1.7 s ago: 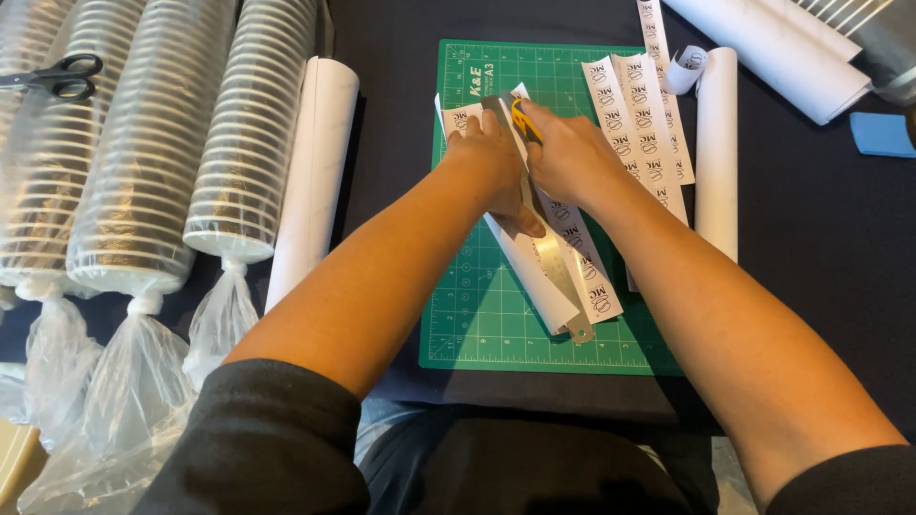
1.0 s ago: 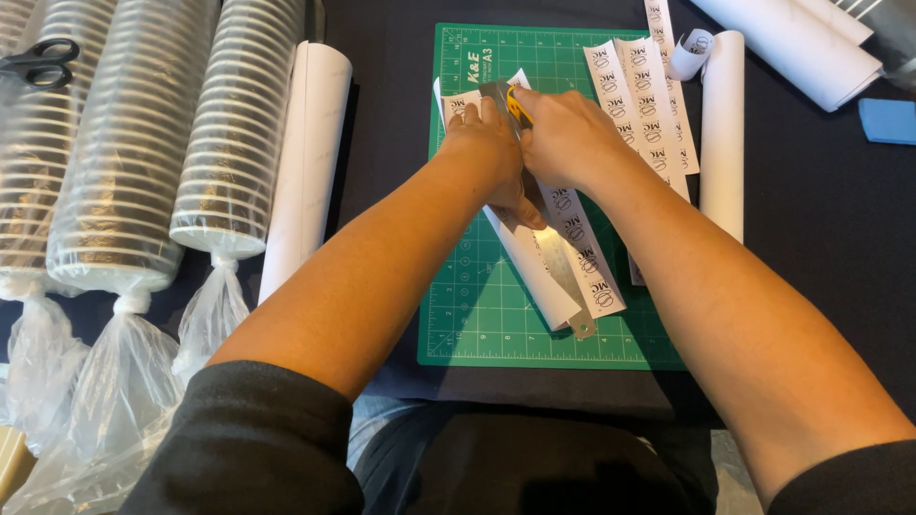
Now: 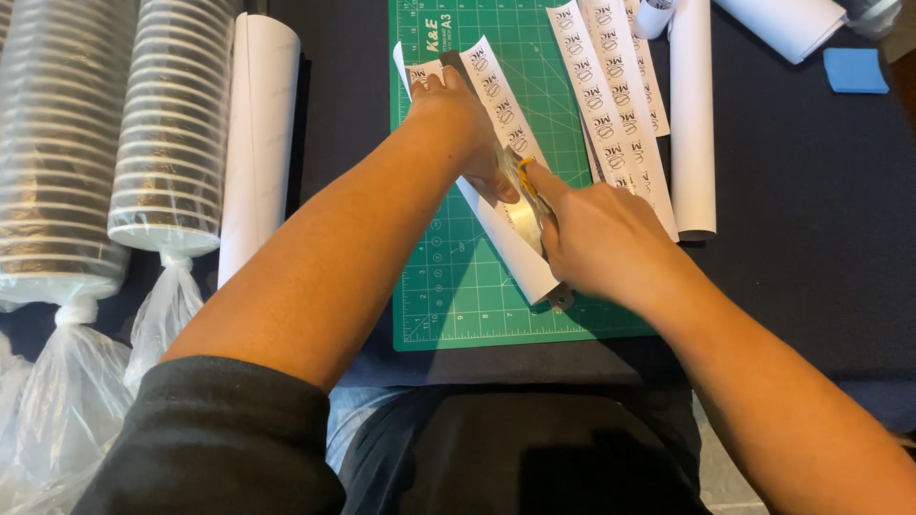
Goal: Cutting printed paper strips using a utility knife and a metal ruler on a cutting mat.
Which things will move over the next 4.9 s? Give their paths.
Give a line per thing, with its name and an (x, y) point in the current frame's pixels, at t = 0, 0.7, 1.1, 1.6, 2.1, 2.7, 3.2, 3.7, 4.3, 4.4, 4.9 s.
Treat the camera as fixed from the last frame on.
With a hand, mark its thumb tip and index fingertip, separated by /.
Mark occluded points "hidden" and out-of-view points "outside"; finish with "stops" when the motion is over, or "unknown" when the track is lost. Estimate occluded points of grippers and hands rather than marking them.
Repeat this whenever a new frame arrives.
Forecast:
orange and black utility knife: (527, 182) (585, 302) (602, 338) (647, 307) (610, 229) (641, 221) (602, 269) (555, 265) (554, 266) (551, 267) (548, 285)
metal ruler: (505, 183) (505, 182) (503, 182) (504, 184) (509, 179) (511, 185) (511, 185) (500, 169) (500, 168) (499, 168) (490, 172)
printed paper sheet: (487, 200) (487, 201) (485, 202) (484, 209) (477, 202) (476, 208) (476, 198) (478, 185) (485, 183) (484, 183) (471, 187)
printed paper strip: hidden (530, 165) (530, 165) (530, 165) (530, 168) (544, 151) (644, 117) stops
left hand: (520, 207)/(475, 95) (521, 207)/(478, 93) (523, 206)/(479, 109) (515, 205)/(462, 82) (524, 198)/(463, 94) (525, 198)/(463, 95) (473, 151)/(448, 141) (505, 237)/(459, 132) (492, 149)/(457, 114) (479, 139)/(449, 113) (470, 127)/(440, 83)
right hand: (552, 219)/(531, 165) (610, 356)/(589, 288) (629, 407)/(610, 331) (653, 342)/(660, 307) (601, 264)/(610, 225) (619, 255)/(627, 239) (581, 292)/(608, 272) (568, 291)/(573, 250) (576, 286)/(570, 257) (572, 288)/(567, 258) (564, 305)/(555, 260)

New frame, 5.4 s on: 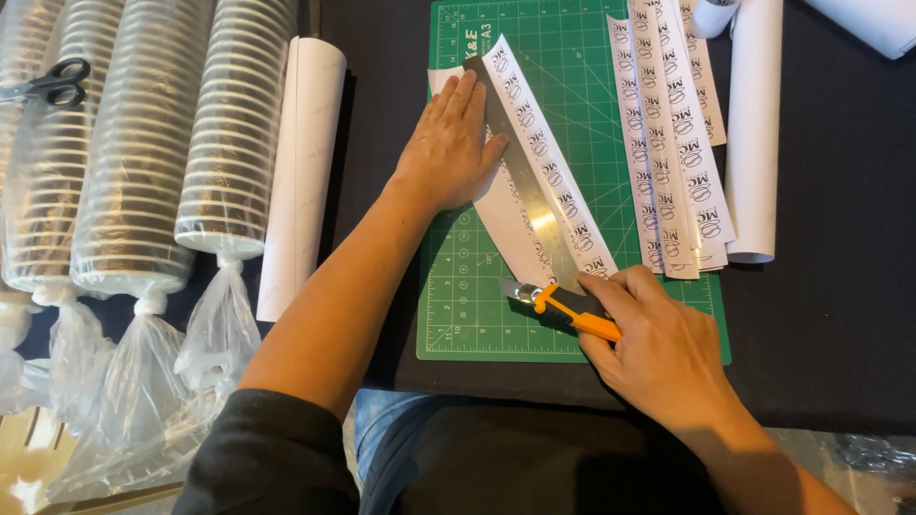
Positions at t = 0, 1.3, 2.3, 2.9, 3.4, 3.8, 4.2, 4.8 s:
orange and black utility knife: (572, 310) (571, 326) (570, 324) (570, 323) (567, 325) (566, 324) (566, 325) (626, 282)
left hand: (505, 134)/(480, 84) (501, 138)/(479, 85) (503, 137)/(480, 85) (503, 137)/(480, 85) (504, 137)/(479, 85) (502, 138)/(479, 88) (508, 147)/(478, 89) (529, 214)/(487, 93)
right hand: (587, 332)/(583, 277) (580, 324)/(597, 310) (570, 325)/(596, 310) (576, 327)/(595, 308) (576, 339)/(593, 310) (574, 334)/(592, 310) (575, 332)/(592, 312) (618, 309)/(625, 256)

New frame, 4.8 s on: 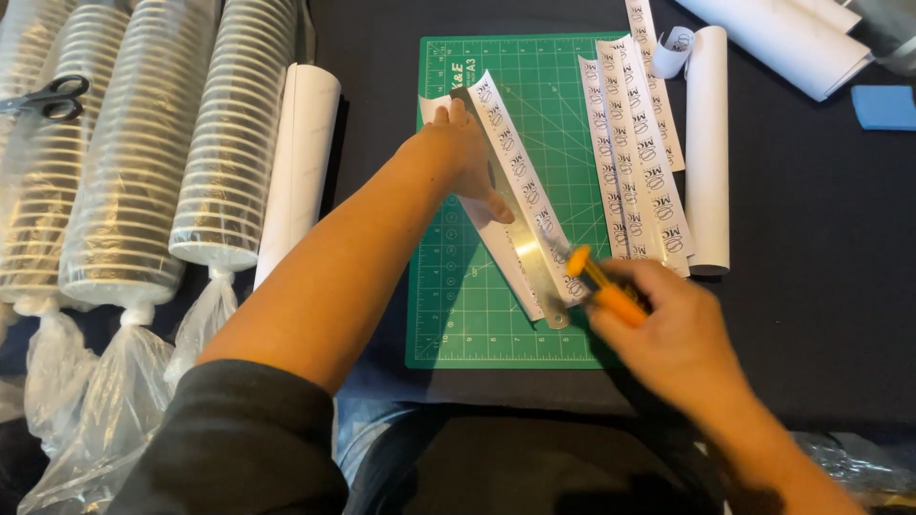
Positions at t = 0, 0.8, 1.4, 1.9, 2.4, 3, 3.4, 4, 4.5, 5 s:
orange and black utility knife: (604, 289) (487, 109) (482, 109) (487, 121) (506, 159) (547, 244) (573, 294) (599, 354) (604, 262) (687, 223)
printed paper strip: hidden hidden hidden hidden hidden hidden hidden (531, 186) (531, 188) (570, 143)
left hand: (514, 227)/(474, 117) (499, 200)/(460, 121) (495, 194)/(469, 118) (481, 199)/(442, 111) (496, 209)/(459, 110) (518, 225)/(478, 103) (520, 223)/(483, 113) (519, 224)/(479, 126) (526, 224)/(475, 120) (525, 218)/(472, 112)
right hand: (598, 314)/(603, 265) (500, 137)/(482, 95) (495, 131)/(474, 91) (499, 150)/(480, 110) (525, 190)/(506, 152) (568, 285)/(551, 228) (596, 351)/(575, 289) (629, 425)/(605, 351) (592, 289)/(617, 282) (656, 248)/(682, 269)

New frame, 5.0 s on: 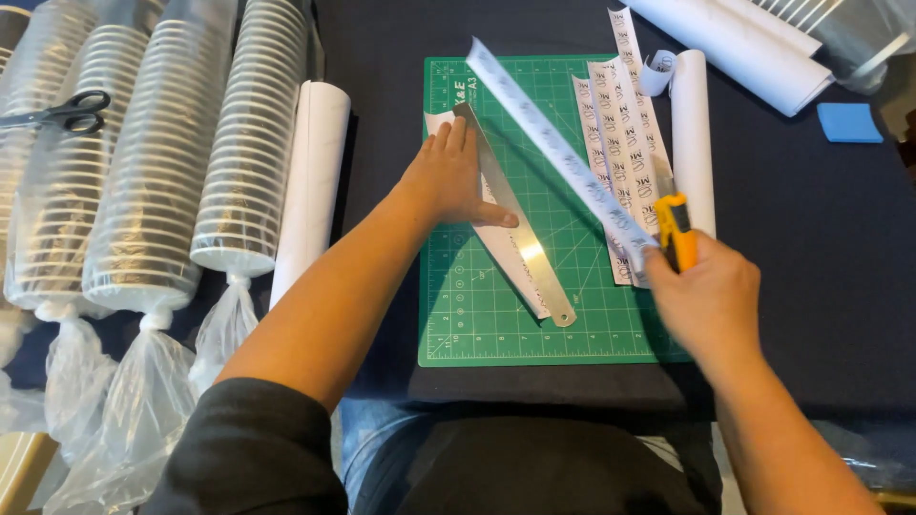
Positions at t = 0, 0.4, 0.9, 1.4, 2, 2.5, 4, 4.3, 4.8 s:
orange and black utility knife: (674, 229) (548, 299) (530, 300) (529, 306) (526, 313) (531, 318) (526, 341) stops
metal ruler: (514, 215) (507, 203) (488, 213) (483, 215) (483, 213) (484, 215) (486, 223) stops
printed paper sheet: (495, 232) (483, 211) (481, 223) (475, 222) stops
printed paper strip: (564, 157) (583, 174) stops
left hand: (525, 226)/(471, 129) (498, 218)/(463, 167) (493, 203)/(462, 162) (481, 193)/(449, 135) stops
right hand: (647, 253)/(672, 271) (560, 316)/(560, 287) (532, 324)/(535, 293) (533, 327)/(536, 287) (528, 330)/(533, 288) (533, 338)/(539, 297) (533, 350)/(545, 320) stops

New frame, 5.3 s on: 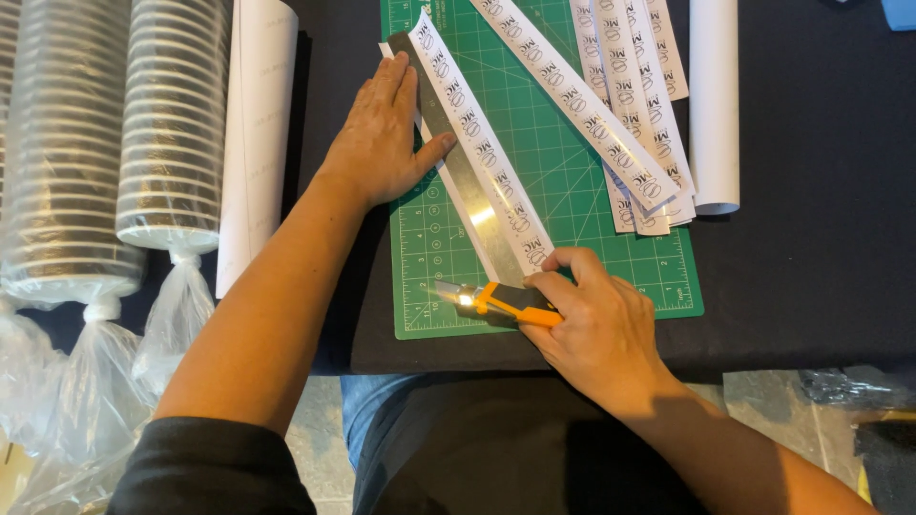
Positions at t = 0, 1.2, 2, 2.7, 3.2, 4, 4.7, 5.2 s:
orange and black utility knife: (514, 303) (514, 304) (516, 304) (515, 304) (515, 304) (531, 113) (422, 63) (413, 61)
printed paper sheet: (451, 179) (450, 182) (451, 179) (451, 179) (452, 179) (459, 200) (463, 199) (453, 198)
left hand: (451, 139)/(408, 68) (449, 138)/(409, 74) (451, 137)/(409, 70) (451, 137)/(408, 70) (451, 138)/(408, 70) (480, 200)/(410, 74) (466, 199)/(416, 76) (479, 199)/(411, 75)
right hand: (527, 316)/(534, 286) (520, 320)/(528, 283) (521, 320)/(532, 284) (526, 317)/(533, 284) (525, 318)/(532, 284) (527, 163)/(532, 116) (442, 94)/(422, 44) (435, 94)/(421, 64)

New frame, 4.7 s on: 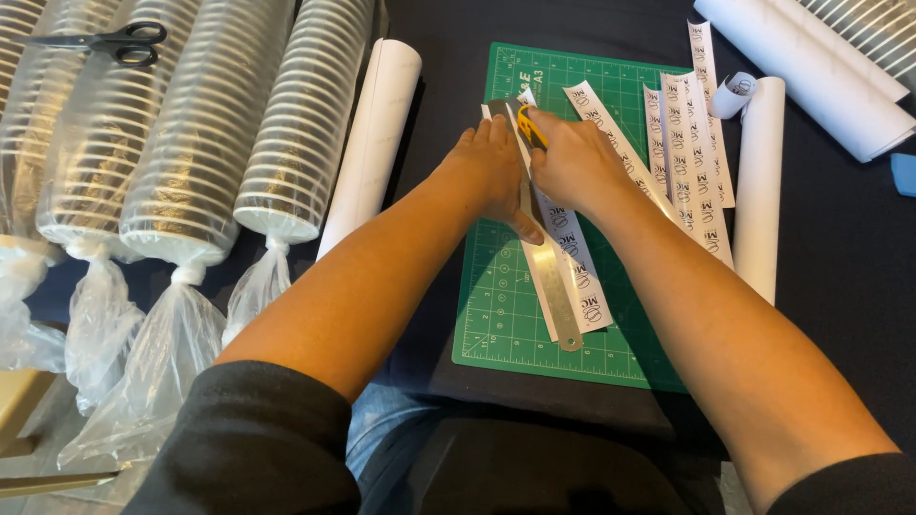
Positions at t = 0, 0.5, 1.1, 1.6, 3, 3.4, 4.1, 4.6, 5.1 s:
orange and black utility knife: (528, 127) (522, 124) (537, 167) (559, 240) (675, 388) (635, 268) (757, 219) (679, 250) (673, 277)
metal ruler: (535, 232) (534, 229) (534, 225) (534, 223) (534, 225) (532, 224) (538, 227) (546, 231) (565, 232)
printed paper sheet: (527, 248) (526, 244) (527, 242) (526, 240) (524, 238) (520, 230) (526, 234) (534, 237) (548, 247)
printed paper strip: hidden hidden hidden hidden (556, 208) (568, 207) (620, 195) stops
left hand: (532, 248)/(509, 135) (554, 249)/(511, 134) (542, 245)/(515, 125) (544, 249)/(516, 126) (543, 247)/(519, 123) (530, 214)/(497, 154) (525, 189)/(519, 147) (533, 160)/(519, 147) (558, 141)/(552, 137)
right hand: (541, 156)/(530, 112) (535, 154)/(525, 128) (553, 196)/(545, 185) (584, 281)/(563, 224) (673, 435)/(683, 374) (620, 305)/(641, 286) (745, 245)/(767, 239) (674, 281)/(687, 271) (634, 306)/(633, 307)

